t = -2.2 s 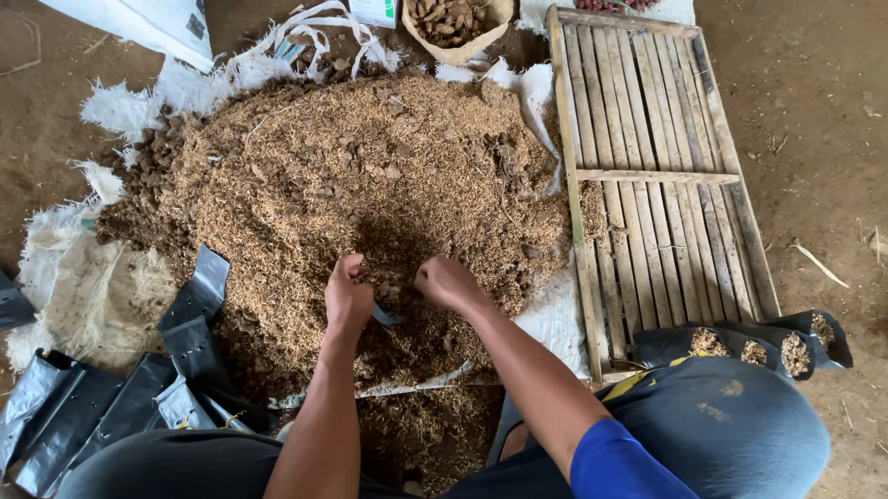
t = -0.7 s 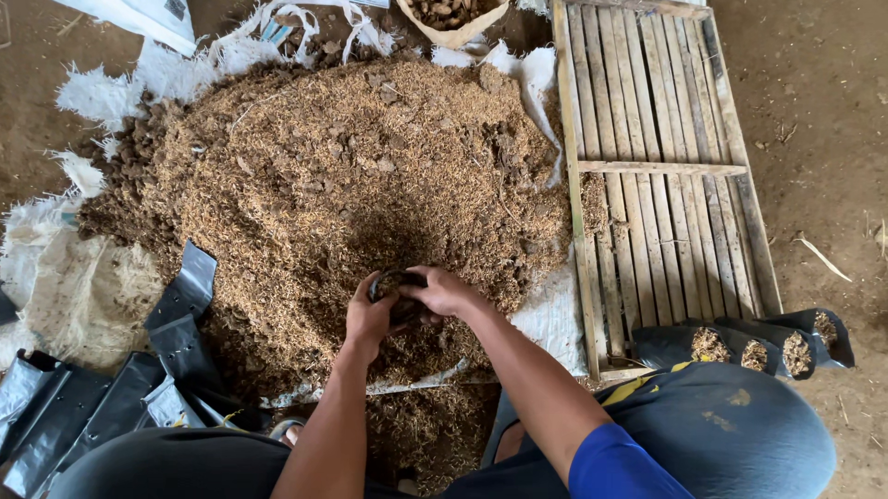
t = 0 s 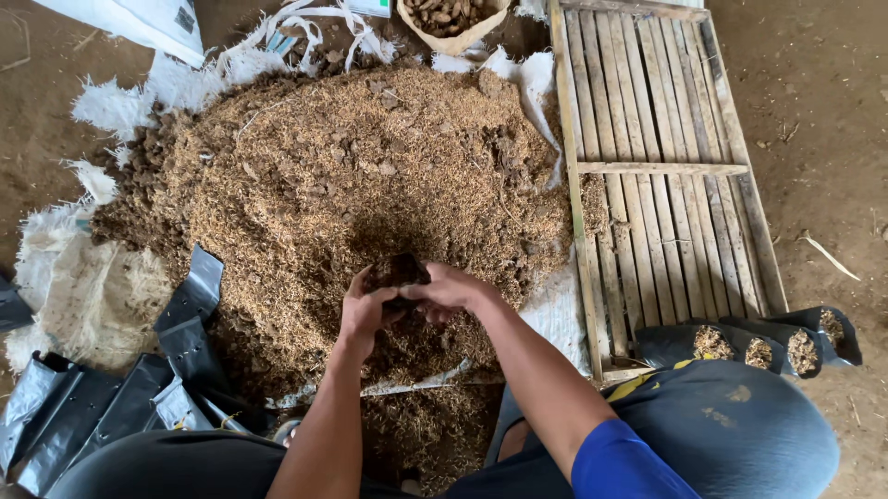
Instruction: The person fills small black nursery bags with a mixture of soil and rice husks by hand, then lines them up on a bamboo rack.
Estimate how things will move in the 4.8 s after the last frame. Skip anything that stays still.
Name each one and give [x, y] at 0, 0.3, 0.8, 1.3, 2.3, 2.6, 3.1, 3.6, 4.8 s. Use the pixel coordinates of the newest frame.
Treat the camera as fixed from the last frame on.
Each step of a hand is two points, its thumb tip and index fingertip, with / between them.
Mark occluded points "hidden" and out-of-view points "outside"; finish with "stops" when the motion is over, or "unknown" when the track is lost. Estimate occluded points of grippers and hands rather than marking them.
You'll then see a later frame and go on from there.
black nursery bag with soil mix: [398, 287] [396, 291] [390, 291] [385, 294] [382, 296] stops
left hand: [392, 289]/[371, 270] [395, 288]/[367, 276] [386, 279]/[370, 275] [376, 282]/[361, 288] [383, 298]/[358, 300] [376, 307]/[358, 301] [366, 292]/[353, 284] [372, 297]/[360, 293] [355, 284]/[357, 286]
right hand: [403, 292]/[418, 275] [408, 294]/[416, 272] [393, 282]/[401, 279] [384, 287]/[396, 267] [378, 285]/[391, 279] [377, 308]/[383, 280] [383, 289]/[403, 288] [368, 297]/[378, 289] [392, 272]/[388, 273]

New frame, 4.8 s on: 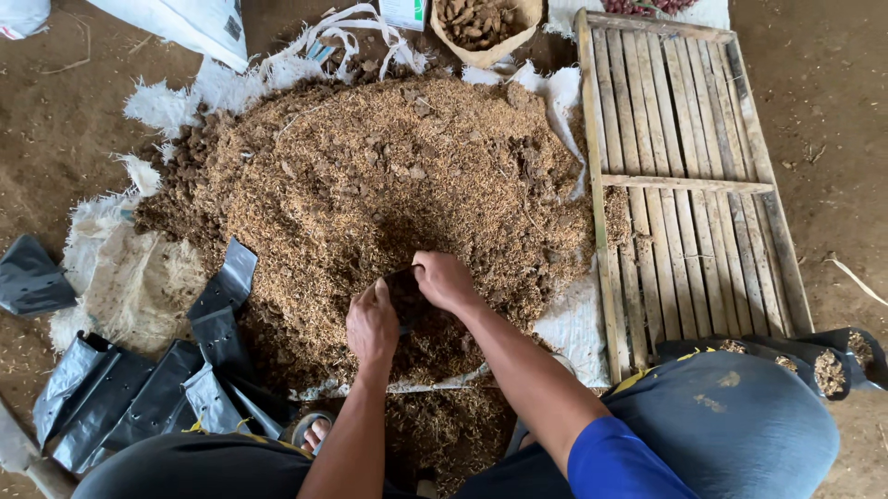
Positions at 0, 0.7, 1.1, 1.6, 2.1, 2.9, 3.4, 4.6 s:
black nursery bag with soil mix: [404, 298] [383, 273] [345, 266] [359, 274] [366, 270] [403, 280] [404, 273] [395, 267]
left hand: [384, 282]/[384, 284] [335, 275]/[366, 269] [319, 269]/[358, 264] [329, 268]/[361, 261] [335, 261]/[371, 258] [372, 265]/[403, 263] [369, 260]/[401, 258] [360, 256]/[396, 254]
right hand: [418, 272]/[413, 274] [412, 242]/[410, 248] [408, 245]/[405, 262] [396, 357]/[382, 343] [442, 326]/[445, 311] [408, 212]/[404, 200] [407, 218]/[389, 217] [397, 248]/[398, 243]

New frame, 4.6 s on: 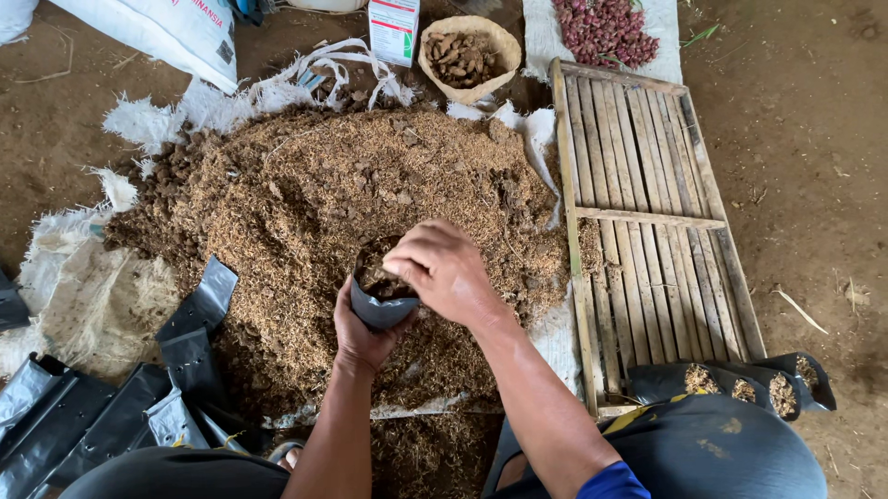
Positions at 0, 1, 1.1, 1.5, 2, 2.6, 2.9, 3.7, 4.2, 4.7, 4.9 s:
black nursery bag with soil mix: [382, 287] [359, 269] [359, 268] [387, 272] [416, 307] [416, 305] [414, 308] [420, 308] [420, 307] [441, 319] [436, 320]
left hand: [347, 275]/[383, 274] [340, 271]/[369, 265] [337, 269]/[369, 262] [364, 266]/[391, 263] [388, 299]/[403, 311] [406, 288]/[394, 300] [410, 294]/[401, 295] [416, 288]/[410, 290] [418, 292]/[407, 294] [438, 307]/[422, 298] [433, 307]/[412, 313]
right hand: [390, 266]/[391, 262] [364, 293]/[369, 268] [362, 296]/[372, 268] [410, 229]/[410, 232] [444, 280]/[440, 284] [418, 288]/[424, 284] [424, 300]/[423, 289] [417, 293]/[422, 287] [417, 291]/[421, 285] [441, 309]/[452, 314] [431, 309]/[443, 310]

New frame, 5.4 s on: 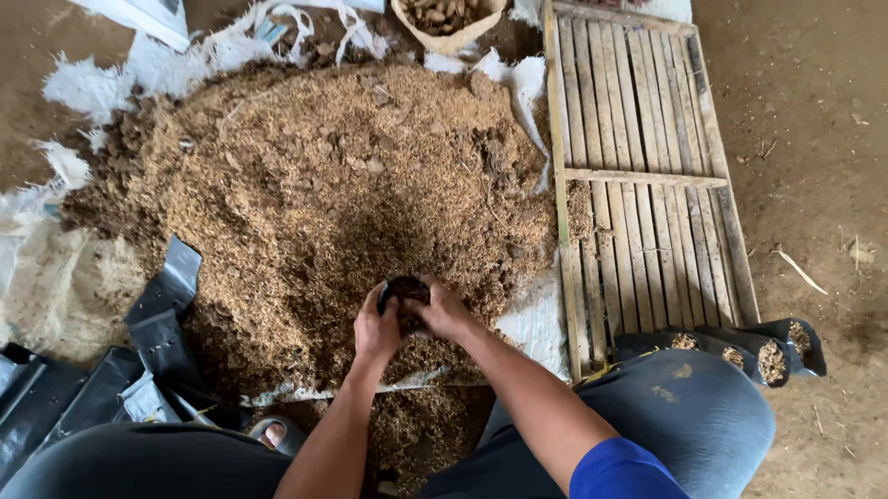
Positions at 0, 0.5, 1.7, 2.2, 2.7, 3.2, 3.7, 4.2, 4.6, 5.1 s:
left hand: [399, 299]/[391, 284] [408, 303]/[383, 291] [394, 314]/[385, 303] [382, 305]/[375, 298] [363, 304]/[365, 296] [374, 304]/[376, 296] [382, 301]/[383, 292] [383, 290]/[382, 290] [404, 303]/[382, 296] [398, 303]/[382, 295]
right hand: [401, 304]/[415, 288] [394, 295]/[407, 288] [393, 310]/[401, 301] [407, 302]/[409, 298] [414, 337]/[431, 302] [454, 332]/[448, 319] [416, 288]/[407, 266] [428, 301]/[422, 297] [411, 312]/[420, 301] [416, 302]/[421, 294]

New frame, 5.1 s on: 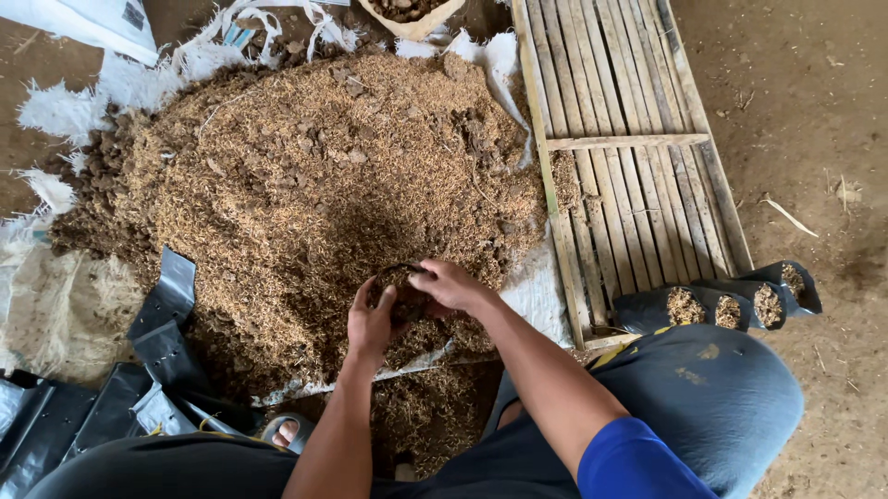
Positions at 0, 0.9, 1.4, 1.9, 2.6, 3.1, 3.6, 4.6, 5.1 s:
black nursery bag with soil mix: [402, 292] [419, 288] [492, 239] [618, 269] [617, 316] [630, 320] [617, 304] [617, 304] hidden
left hand: [393, 286]/[377, 281] [394, 276]/[398, 263] [480, 232]/[477, 216] [593, 257]/[586, 249] [611, 300]/[605, 289] [636, 309]/[615, 295] [506, 299]/[507, 280] [164, 186]/[174, 158] [12, 252]/[52, 248]
right hand: [411, 282]/[416, 275] [433, 266]/[428, 280] [513, 225]/[501, 239] [641, 254]/[630, 267] [630, 316]/[627, 304] [642, 323]/[639, 311] [683, 355]/[674, 352] [529, 297]/[514, 284] [378, 118]/[399, 127]

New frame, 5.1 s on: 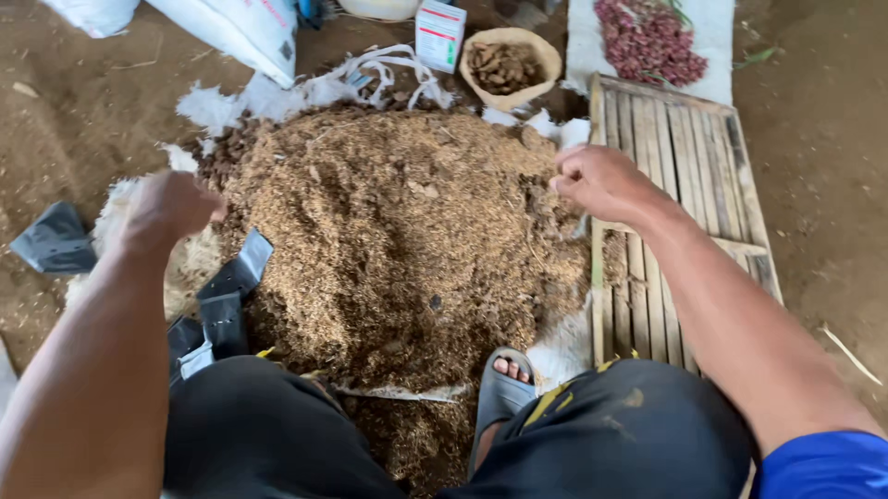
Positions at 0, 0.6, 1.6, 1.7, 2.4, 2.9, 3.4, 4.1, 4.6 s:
flat empty black nursery bag: [240, 269] [277, 269] [244, 215] [258, 164] [460, 159] [459, 169] [341, 192] [178, 381] [178, 381]
left hand: [192, 211]/[217, 215] [283, 306]/[283, 295] [215, 176]/[210, 172] [240, 150]/[230, 129] [419, 127]/[414, 138] [436, 141]/[428, 138] [337, 148]/[328, 145] [188, 395]/[190, 413] [244, 417]/[228, 415]
right hand: [555, 185]/[580, 200] [553, 207]/[535, 190] [490, 179]/[510, 196] [476, 180]/[456, 174] [474, 144]/[466, 150] [462, 169]/[463, 182] [458, 213]/[449, 210] [477, 229]/[476, 230] [491, 228]/[490, 227]

